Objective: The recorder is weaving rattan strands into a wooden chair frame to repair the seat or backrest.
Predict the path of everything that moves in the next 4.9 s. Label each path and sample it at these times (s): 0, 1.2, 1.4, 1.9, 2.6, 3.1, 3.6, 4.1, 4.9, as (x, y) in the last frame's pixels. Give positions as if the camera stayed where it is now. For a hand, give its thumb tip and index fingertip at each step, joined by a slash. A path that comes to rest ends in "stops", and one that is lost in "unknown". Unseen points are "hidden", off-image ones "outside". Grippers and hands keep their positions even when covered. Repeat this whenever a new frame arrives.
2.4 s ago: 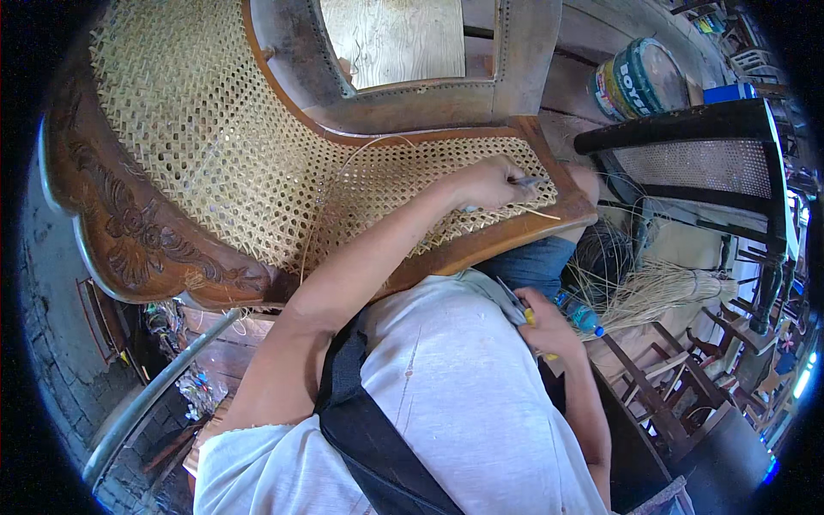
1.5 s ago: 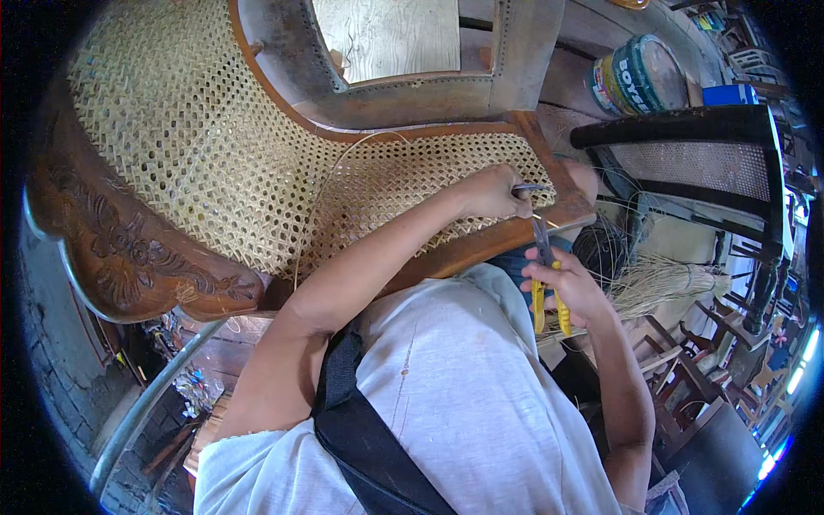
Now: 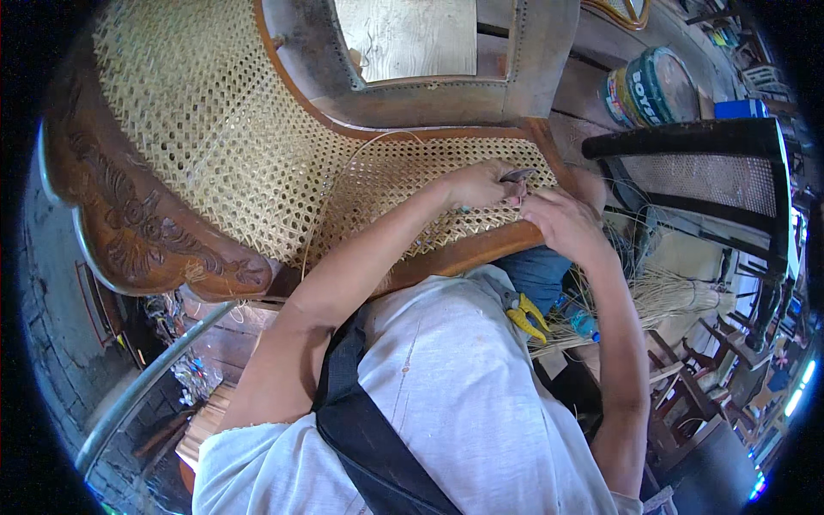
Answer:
left hand: (520, 193)/(519, 196) (519, 217)/(510, 214) (518, 215)/(511, 212) (518, 221)/(511, 216) (523, 208)/(526, 205) (530, 214)/(527, 212) (529, 212)/(524, 208) (527, 214)/(519, 208) (519, 211)/(519, 206)
right hand: (535, 217)/(525, 205) (569, 199)/(567, 197) (568, 205)/(566, 203) (555, 215)/(553, 208) (546, 219)/(550, 220) (539, 225)/(542, 216) (551, 226)/(559, 211) (564, 233)/(563, 222) (535, 233)/(535, 219)

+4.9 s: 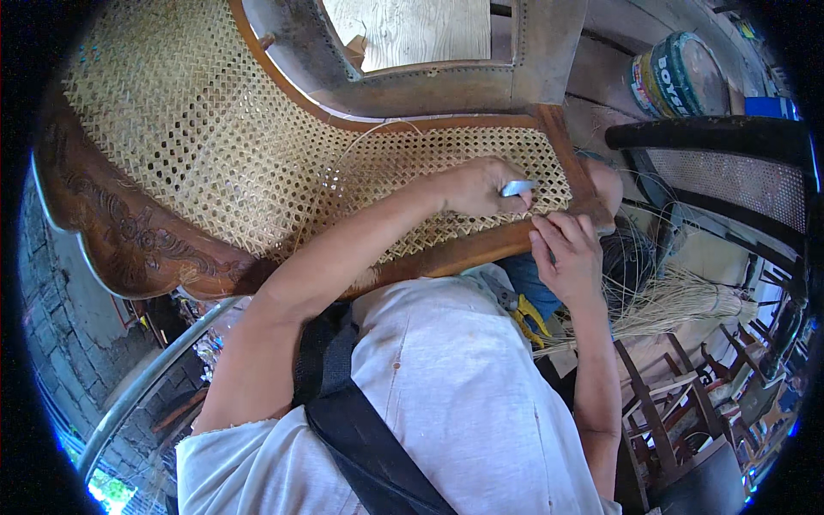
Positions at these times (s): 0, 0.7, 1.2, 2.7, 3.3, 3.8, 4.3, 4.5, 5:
small knife with pale handle: (507, 191) (516, 193) (520, 175) (519, 177) (415, 101) (415, 101) (415, 92) (397, 107) (397, 103)
yellow-handled cutters: (525, 315) (525, 315) (525, 315) (525, 315) (586, 300) (448, 154) (436, 142) (429, 154) (510, 289)
long rattan strand: (390, 121) (389, 120) (383, 123) (378, 129) (429, 128) (428, 128) (425, 126) stops
left hand: (523, 209)/(524, 204) (527, 206)/(523, 201) (530, 211)/(526, 202) (518, 198)/(506, 193) (416, 121)/(404, 122) (423, 127)/(415, 129) (429, 113)/(420, 116) (409, 122)/(406, 126) (408, 113)/(397, 119)
right hand: (538, 235)/(539, 220) (540, 233)/(539, 217) (545, 233)/(540, 215) (558, 220)/(556, 209) (560, 313)/(558, 285) (430, 143)/(431, 148) (418, 119)/(416, 132) (404, 129)/(406, 143) (511, 297)/(513, 278)

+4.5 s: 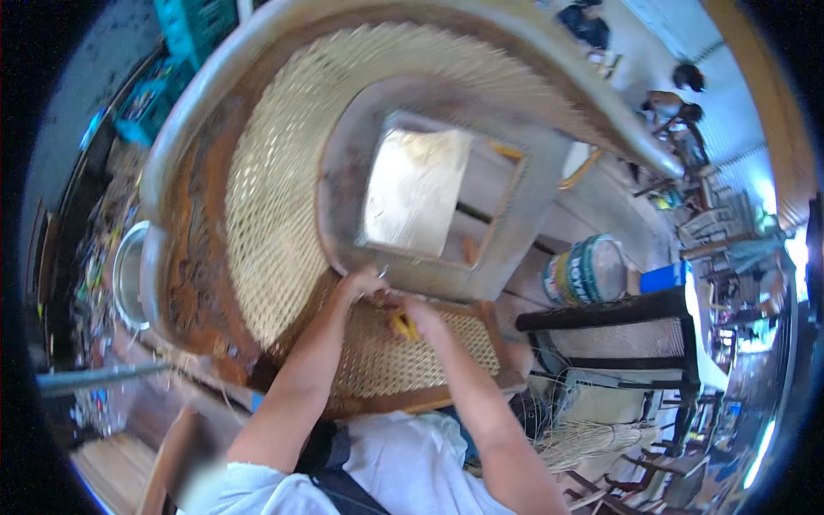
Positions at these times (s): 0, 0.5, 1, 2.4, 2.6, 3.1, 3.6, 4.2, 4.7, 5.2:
small knife with pale handle: (381, 273) (380, 268) (355, 272) (369, 282) (369, 275) (454, 314) (457, 321) (502, 317) (443, 302) (442, 311)
yellow-handled cutters: (403, 321) (444, 431) (457, 442) stops
long rattan strand: (395, 294) (392, 291) hidden (387, 297) (387, 291) (410, 295) (440, 299) (471, 255) (393, 198) (391, 196)
left hand: (387, 289)/(382, 290) (386, 281)/(375, 282) (352, 280)/(346, 273) (368, 295)/(362, 286) (378, 282)/(367, 283) (452, 325)/(453, 311) (437, 297)/(446, 292) (443, 205)/(444, 180) (430, 284)/(429, 290) (414, 293)/(414, 294)
right hand: (388, 295)/(384, 306) (445, 437)/(446, 424) (406, 299)/(402, 295) (401, 309)/(396, 302) (405, 313)/(398, 301) (464, 287)/(455, 287) (463, 293)/(453, 298) (505, 291)/(501, 295) (437, 296)/(441, 296) (442, 319)/(441, 309)

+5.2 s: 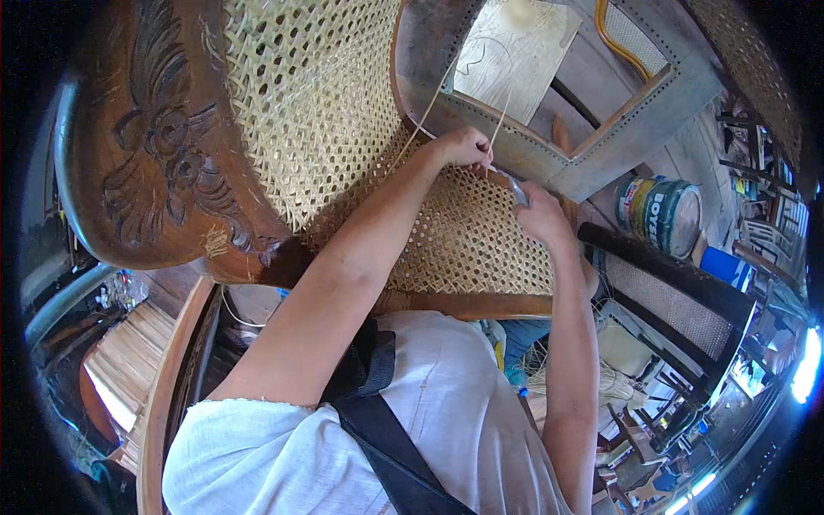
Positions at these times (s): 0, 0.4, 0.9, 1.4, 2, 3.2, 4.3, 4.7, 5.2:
small knife with pale handle: (519, 194) (502, 185) (499, 189) (500, 173) (538, 203) (501, 200) (548, 194) (506, 214) (504, 215)
long rattan strand: (480, 44) (484, 46) (488, 49) (478, 45) (456, 74) (460, 87) stops
left hand: (488, 163)/(487, 164) (489, 174)/(489, 169) (488, 181)/(489, 175) (487, 169)/(477, 162) (514, 198)/(500, 197) (491, 187)/(488, 186) (521, 198)/(516, 198) (501, 191)/(492, 191) (496, 203)/(495, 197)
right hand: (518, 205)/(517, 192) (506, 194)/(509, 189) (500, 196)/(506, 199) (496, 187)/(503, 183) (527, 215)/(527, 206) (496, 210)/(501, 213) (533, 204)/(538, 203) (518, 220)/(520, 218) (503, 217)/(503, 223)

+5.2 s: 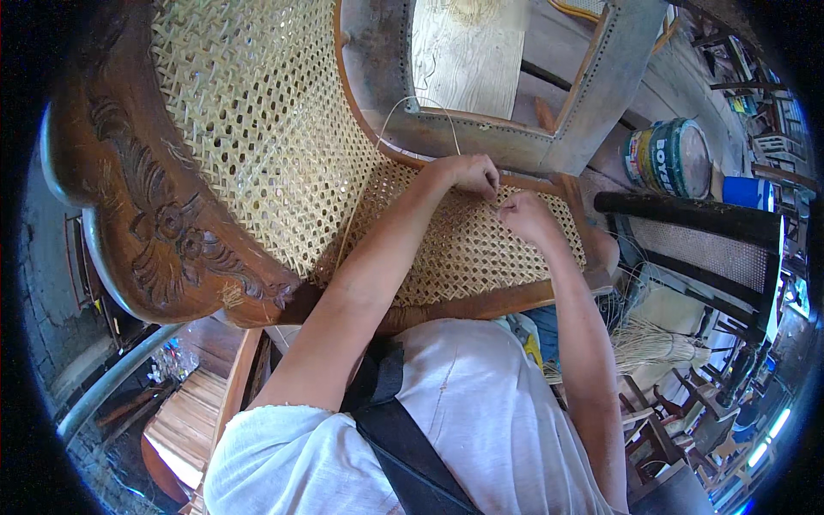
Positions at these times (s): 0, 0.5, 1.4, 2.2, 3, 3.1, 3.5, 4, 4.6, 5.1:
small knife with pale handle: (502, 209) (492, 181) (512, 217) (519, 215) (478, 176) (495, 180) (510, 188) (487, 174) (616, 263) (528, 216)
long rattan strand: (420, 97) (417, 95) (417, 96) (413, 94) (402, 99) (429, 98) (415, 96) (400, 82) (440, 162) (414, 161)
left hand: (492, 199)/(491, 195) (485, 189)/(482, 182) (500, 197)/(496, 197) (492, 197)/(494, 193) (471, 189)/(475, 184) (478, 191)/(484, 184) (471, 175)/(466, 174) (450, 155)/(448, 160) (561, 235)/(552, 234) (510, 184)/(509, 181)
right hand: (501, 211)/(504, 217) (492, 203)/(499, 192) (518, 219)/(528, 216) (513, 216)/(523, 218) (486, 202)/(491, 189) (485, 198)/(485, 182) (507, 211)/(509, 205) (490, 199)/(490, 199) (594, 264)/(586, 270) (526, 220)/(527, 219)

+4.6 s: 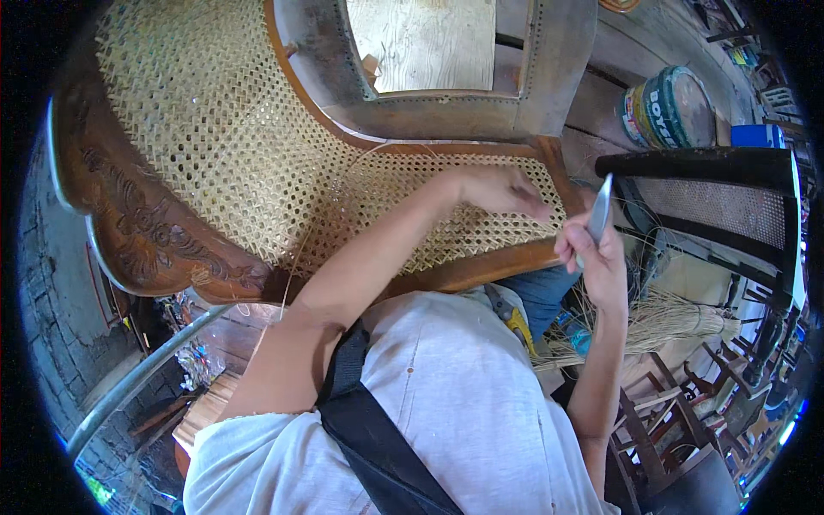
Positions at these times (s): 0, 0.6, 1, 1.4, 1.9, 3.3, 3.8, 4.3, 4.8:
small knife with pale handle: (596, 221) (501, 184) (494, 191) (493, 192) (502, 186) (502, 206) (504, 179) (550, 168) (511, 214)
left hand: (535, 199)/(528, 200) (482, 154)/(483, 152) (484, 171)/(481, 165) (484, 175)/(486, 167) (486, 182)/(485, 175) (501, 195)/(503, 189) (494, 192)/(496, 185) (520, 196)/(520, 199) (506, 193)/(503, 193)
right hand: (570, 225)/(562, 233) (498, 188)/(502, 187) (503, 192)/(511, 192) (499, 193)/(508, 200) (495, 195)/(509, 192) (506, 211)/(513, 216) (499, 195)/(513, 195) (529, 189)/(532, 178) (523, 216)/(527, 217)

